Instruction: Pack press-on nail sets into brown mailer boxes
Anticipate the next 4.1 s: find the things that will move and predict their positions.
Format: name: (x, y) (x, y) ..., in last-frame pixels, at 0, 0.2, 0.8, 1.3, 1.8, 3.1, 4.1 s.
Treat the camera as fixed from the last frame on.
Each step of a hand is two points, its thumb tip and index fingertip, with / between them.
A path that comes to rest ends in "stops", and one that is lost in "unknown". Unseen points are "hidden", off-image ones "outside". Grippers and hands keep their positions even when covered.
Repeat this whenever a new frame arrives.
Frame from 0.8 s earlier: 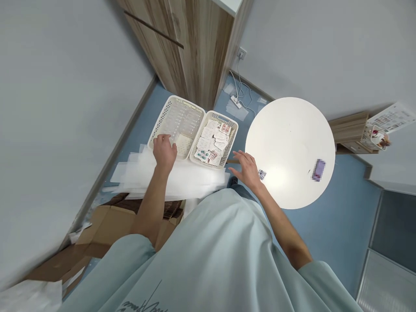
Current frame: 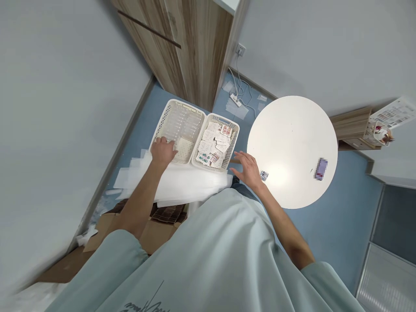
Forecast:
clear hinged plastic case: hidden hidden (170, 150) (250, 177) (293, 181) (293, 195) (293, 196)
left hand: (177, 150)/(174, 144) (178, 151)/(173, 144) (169, 153)/(171, 152) (252, 177)/(250, 173) (295, 184)/(280, 169) (297, 202)/(286, 181) (292, 207)/(285, 188)
right hand: (232, 167)/(232, 158) (234, 168)/(234, 159) (237, 172)/(237, 162) (256, 183)/(254, 176) (299, 183)/(294, 187) (293, 202)/(294, 186) (305, 191)/(296, 190)

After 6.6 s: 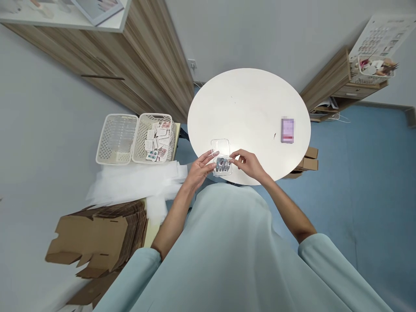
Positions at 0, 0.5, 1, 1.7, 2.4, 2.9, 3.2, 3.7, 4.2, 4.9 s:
clear hinged plastic case: (221, 159) (226, 157) (234, 158) (233, 154) (234, 154) (223, 156) (213, 158) stops
card of dark press-on nails: (223, 165) (228, 165) (234, 168) (233, 155) (234, 155) (223, 157) (213, 158) stops
white foam wrapping sheet: hidden hidden hidden hidden hidden hidden hidden hidden (164, 177) (155, 181)
left hand: (217, 163)/(214, 149) (222, 162)/(219, 148) (229, 161)/(228, 149) (228, 151)/(228, 143) (229, 159)/(226, 154) (219, 158)/(216, 157) (211, 161)/(208, 160) (195, 164)/(193, 162) (152, 187)/(152, 178) (131, 182)/(137, 182)
right hand: (229, 159)/(230, 159) (234, 157)/(233, 158) (244, 137)/(239, 140) (242, 160)/(244, 153) (241, 158)/(241, 165) (228, 161)/(227, 165) (218, 161)/(219, 166) (212, 161)/(215, 167) (175, 172)/(178, 175) (152, 183)/(154, 183)

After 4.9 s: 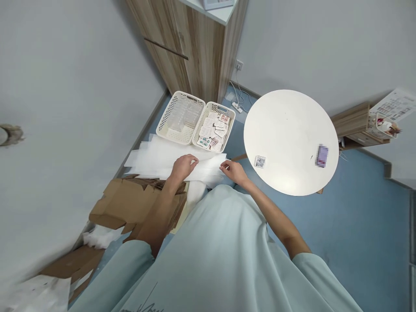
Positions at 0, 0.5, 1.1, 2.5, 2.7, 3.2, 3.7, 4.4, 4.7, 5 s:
white foam wrapping sheet: (208, 166) (224, 155) (269, 157) (315, 160) (313, 156) (304, 153) (292, 155) (283, 153) (283, 155) (280, 157)
left hand: (197, 161)/(199, 162) (218, 160)/(213, 158) (279, 161)/(271, 159) (336, 159)/(327, 159) (333, 159)/(324, 158) (323, 140)/(319, 149) (303, 146)/(298, 146) (288, 139)/(282, 141) (276, 157)/(272, 157) (275, 157)/(270, 157)
right hand: (221, 168)/(220, 168) (225, 161)/(225, 156) (287, 164)/(289, 157) (346, 158)/(342, 155) (344, 157)/(339, 157) (332, 152)/(327, 153) (325, 146)/(320, 149) (305, 153)/(300, 157) (303, 151)/(298, 156) (299, 153)/(298, 158)

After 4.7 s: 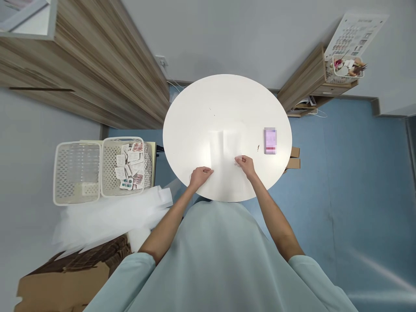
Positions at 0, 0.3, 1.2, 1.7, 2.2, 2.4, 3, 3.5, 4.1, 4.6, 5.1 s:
clear hinged plastic case: (195, 180) (195, 180) (201, 181) (204, 181) (219, 179) (219, 180) (218, 179) (217, 179) hidden hidden hidden
card of dark press-on nails: hidden hidden hidden (204, 181) (219, 180) (219, 182) (218, 180) (217, 179) hidden hidden hidden
white foam wrapping sheet: (224, 162) (226, 163) (223, 163) (224, 167) (224, 165) (223, 166) (216, 162) (217, 165) (218, 165) (215, 164) (214, 158)
left hand: (212, 171)/(210, 171) (214, 169)/(211, 170) (203, 169)/(201, 164) (203, 186)/(204, 174) (216, 185)/(220, 172) (214, 185)/(220, 172) (213, 179)/(212, 180) (210, 180)/(210, 181) (220, 193)/(222, 178) (216, 187)/(219, 177) (212, 172)/(208, 170)
right hand: (235, 157)/(236, 160) (237, 156)/(240, 161) (240, 165)/(240, 167) (241, 177)/(244, 173) (241, 181)/(242, 180) (239, 181)/(239, 183) (213, 184)/(213, 187) (223, 180)/(225, 178) (222, 179)/(224, 183) (227, 185)/(220, 177) (222, 170)/(223, 168)

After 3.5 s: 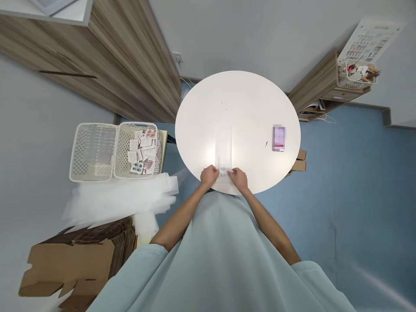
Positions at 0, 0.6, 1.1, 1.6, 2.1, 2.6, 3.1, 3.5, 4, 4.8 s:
white foam wrapping sheet: (224, 157) (226, 156) (223, 156) (222, 149) (223, 150) (223, 157) (223, 156) (223, 166) (222, 161) (222, 163)
left hand: (217, 171)/(216, 172) (225, 185)/(229, 170) (222, 178)/(225, 169) (219, 163)/(216, 161) (220, 166)/(225, 157) (220, 169)/(219, 169) (219, 163)/(222, 155) (221, 181)/(223, 170) (221, 162)/(217, 166) (220, 169)/(216, 166)
right hand: (229, 172)/(231, 171) (229, 171)/(230, 175) (233, 176)/(227, 169) (229, 162)/(230, 161) (228, 169)/(223, 159) (230, 169)/(228, 166) (227, 164)/(225, 156) (225, 180)/(223, 171) (228, 161)/(228, 154) (226, 171)/(227, 165)

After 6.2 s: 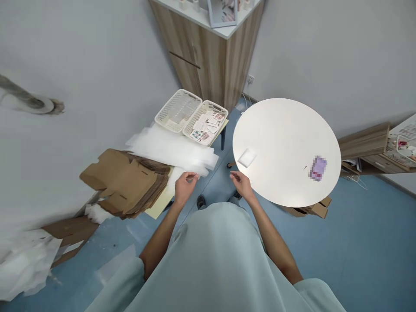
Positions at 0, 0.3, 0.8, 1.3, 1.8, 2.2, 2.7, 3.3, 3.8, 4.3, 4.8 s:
brown cardboard mailer box: (119, 179) (119, 179) (113, 178) (110, 179) (54, 175) (198, 148) (284, 165) (280, 172) stops
left hand: (196, 175)/(196, 176) (151, 190)/(150, 187) (138, 191)/(144, 191) (134, 191)/(142, 189) (55, 198)/(61, 177) (184, 179)/(202, 175) (269, 180)/(282, 182) (266, 187)/(271, 181) (260, 181)/(263, 182) (261, 174)/(266, 165) (260, 168)/(258, 165)
right hand: (231, 176)/(229, 172) (198, 186)/(198, 183) (162, 195)/(161, 190) (155, 195)/(153, 193) (138, 167)/(144, 173) (238, 167)/(239, 175) (301, 186)/(296, 190) (299, 187)/(300, 184) (282, 173)/(288, 166) (273, 187)/(286, 172) (274, 185)/(286, 170)

